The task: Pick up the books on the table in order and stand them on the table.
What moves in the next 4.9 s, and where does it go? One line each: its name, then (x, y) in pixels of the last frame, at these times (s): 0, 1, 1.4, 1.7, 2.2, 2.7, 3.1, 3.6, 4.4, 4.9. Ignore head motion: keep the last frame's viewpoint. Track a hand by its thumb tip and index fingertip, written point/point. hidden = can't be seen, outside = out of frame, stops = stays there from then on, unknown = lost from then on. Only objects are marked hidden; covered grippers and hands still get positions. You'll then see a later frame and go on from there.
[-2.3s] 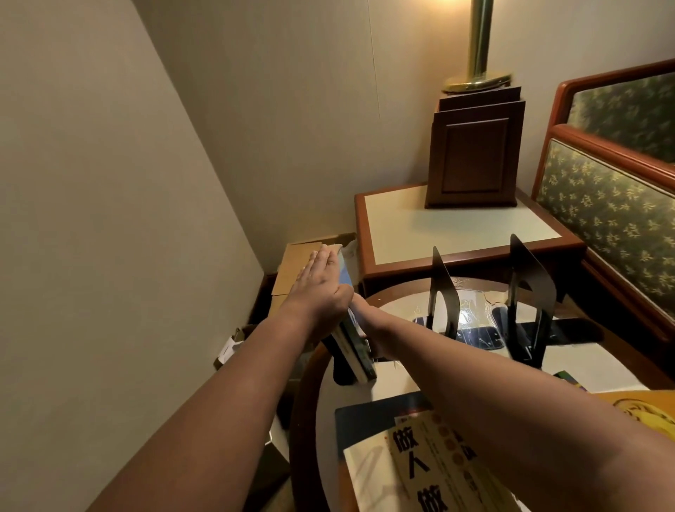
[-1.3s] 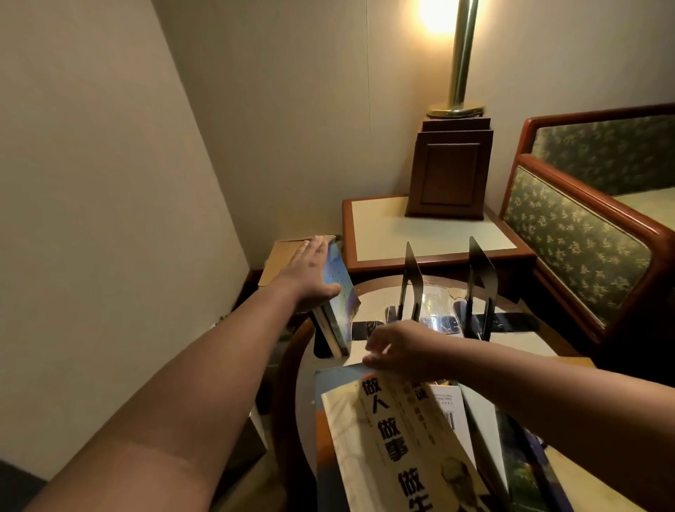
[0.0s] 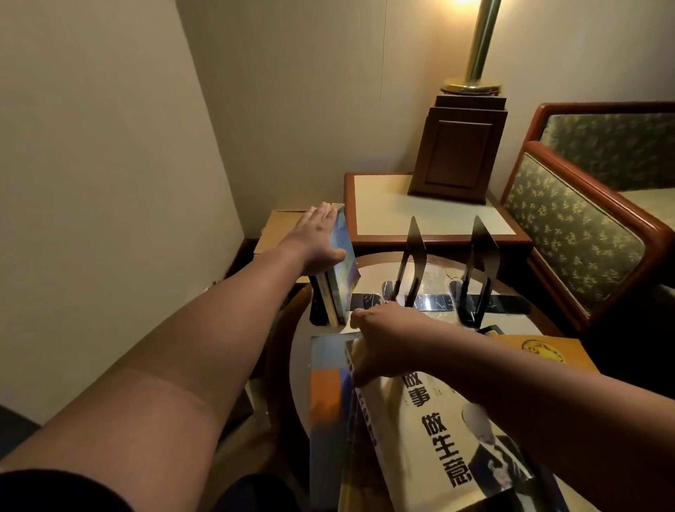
cream paperback with large black Chinese title: (443, 441) (497, 429) (508, 432) (454, 346) (431, 305) (393, 279) (366, 273) (341, 267) (339, 279) (340, 279)
left hand: (344, 249)/(331, 203) (345, 246)/(334, 202) (345, 246)/(335, 202) (347, 247)/(335, 201) (347, 248)/(336, 202) (349, 246)/(339, 202) (353, 225)/(335, 204) (337, 206)/(340, 199) (348, 227)/(342, 201) (348, 233)/(353, 212)
right hand: (348, 374)/(351, 325) (389, 330)/(399, 300) (409, 323)/(410, 302) (429, 252)/(424, 232) (447, 254)/(447, 220) (405, 236)/(401, 208) (370, 237)/(371, 218) (342, 231)/(343, 218) (341, 227)/(334, 238) (344, 232)/(342, 238)

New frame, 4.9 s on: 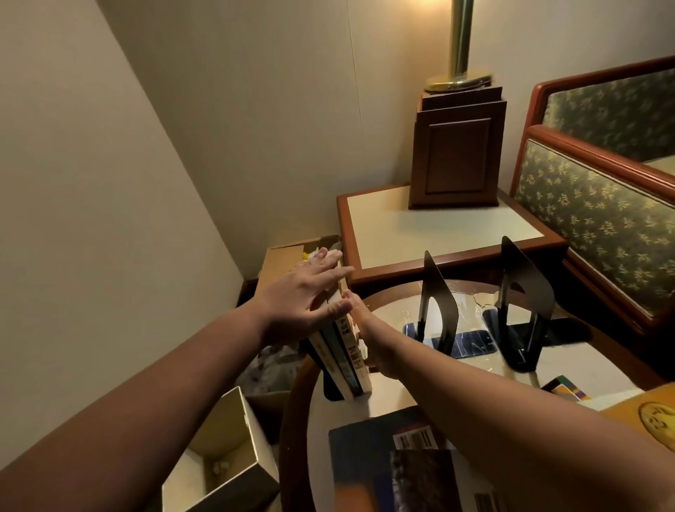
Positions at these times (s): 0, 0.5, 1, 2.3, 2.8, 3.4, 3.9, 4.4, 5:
yellow book with dark blue spine: (649, 417) (649, 417) (649, 417) outside (506, 366) (361, 294) (369, 342) (372, 348) (364, 350)
left hand: (350, 298)/(352, 262) (348, 311)/(353, 288) (348, 312)/(355, 288) (352, 312)/(355, 290) (355, 311)/(358, 288) (356, 309)/(334, 248) (357, 305)/(340, 245) (355, 306)/(356, 268) (363, 300)/(368, 263)
right hand: (346, 289)/(345, 291) (344, 296)/(344, 297) (451, 367)/(442, 369) outside (515, 276)/(518, 220) (368, 276)/(383, 255) (365, 277)/(356, 276) (365, 295)/(353, 301) (363, 300)/(341, 315)

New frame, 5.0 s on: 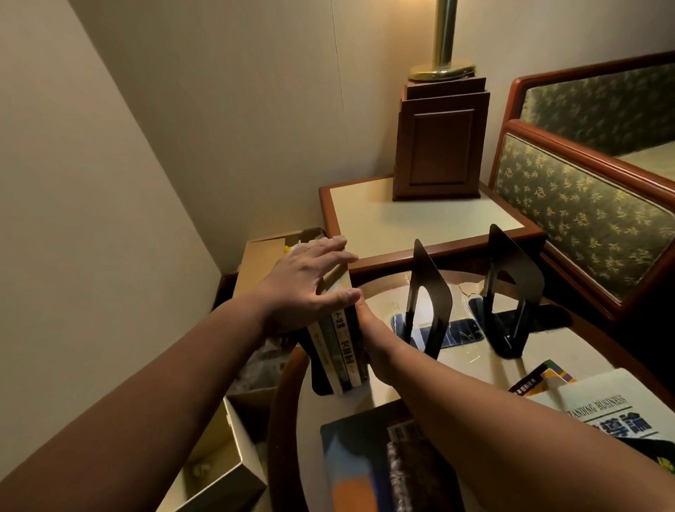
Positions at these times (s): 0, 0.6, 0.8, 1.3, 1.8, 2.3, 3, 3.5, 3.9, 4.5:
thick brown and white book with barcode: (424, 477) (424, 477) (424, 477) (424, 477) outside outside (424, 388) (408, 408) (404, 416) (398, 429)
left hand: (358, 289)/(360, 251) (352, 291)/(343, 244) stops
right hand: (355, 290)/(330, 307) (344, 287)/(337, 304) (349, 295)/(346, 312) (445, 439)/(440, 414) outside/(410, 439) outside/(366, 431) (410, 341)/(371, 298) (395, 351)/(333, 317) unknown

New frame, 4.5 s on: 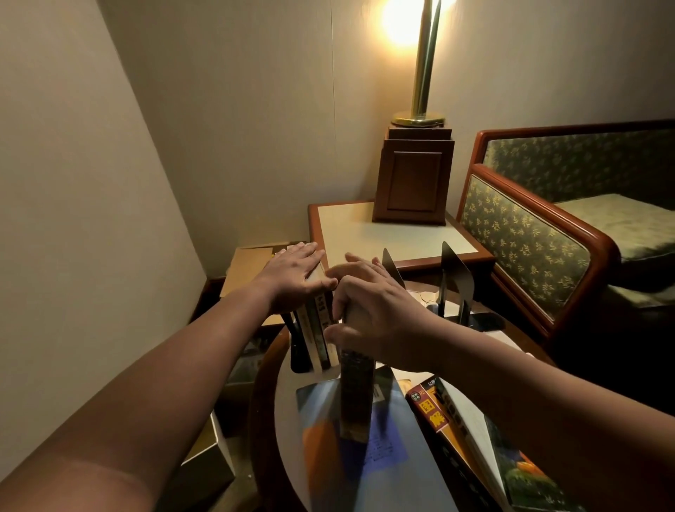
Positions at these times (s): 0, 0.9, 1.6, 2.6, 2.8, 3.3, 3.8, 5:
thick brown and white book with barcode: (356, 375) (368, 358) (369, 313) (341, 293) (341, 293) (339, 299) (339, 317) (344, 313)
left hand: (334, 275)/(324, 246) (333, 277)/(323, 248) (328, 277)/(321, 250) (338, 278)/(323, 236) (330, 255)/(324, 232) (333, 248)/(324, 234) (356, 262)/(343, 236) (338, 299)/(351, 252)
right hand: (320, 329)/(328, 314) (356, 316)/(340, 269) (368, 258)/(365, 233) (338, 250)/(336, 244) (360, 257)/(339, 251) (356, 289)/(337, 294) (352, 292)/(331, 293) (401, 328)/(391, 329)

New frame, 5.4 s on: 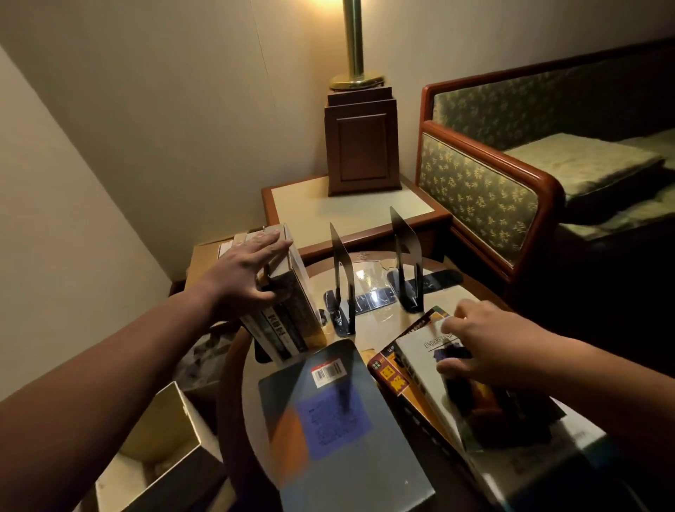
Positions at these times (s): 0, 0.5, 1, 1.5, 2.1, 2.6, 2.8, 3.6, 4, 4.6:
small dark book with Buddha cover: (494, 401) (471, 407) (420, 358) (365, 302) (312, 283) (312, 298) stops
right hand: (433, 368)/(434, 329) (413, 370)/(423, 331) (400, 370)/(385, 321) (364, 305)/(358, 281) (315, 286)/(315, 260) (317, 284)/(306, 285) (324, 279)/(312, 286) (359, 312)/(356, 318) (389, 377)/(403, 324) (407, 367)/(403, 321)

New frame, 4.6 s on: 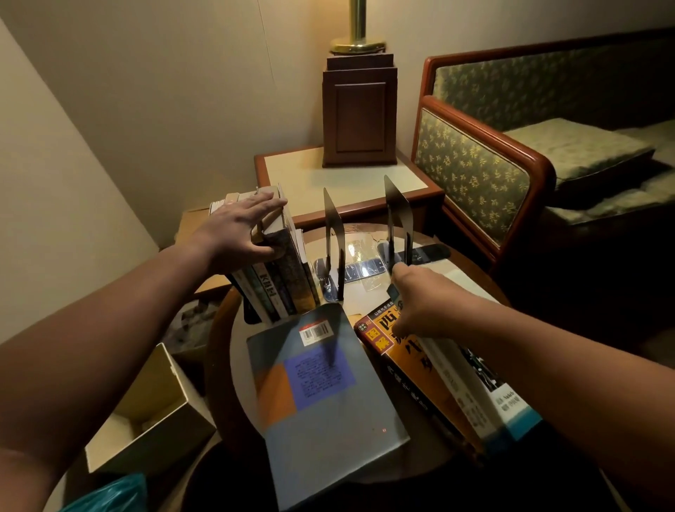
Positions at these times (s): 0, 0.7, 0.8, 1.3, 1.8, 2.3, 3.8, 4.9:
white Understanding Business textbook: (475, 364) (442, 338) (422, 324) (348, 283) (354, 286) (357, 281) (325, 241) (314, 239)
right hand: (392, 327)/(391, 284) (369, 258)/(362, 224) (364, 242)/(358, 205) (349, 234)/(364, 203) (358, 264)/(349, 204) (364, 235)/(343, 187) (322, 203)/(312, 167) (295, 199)/(308, 174)

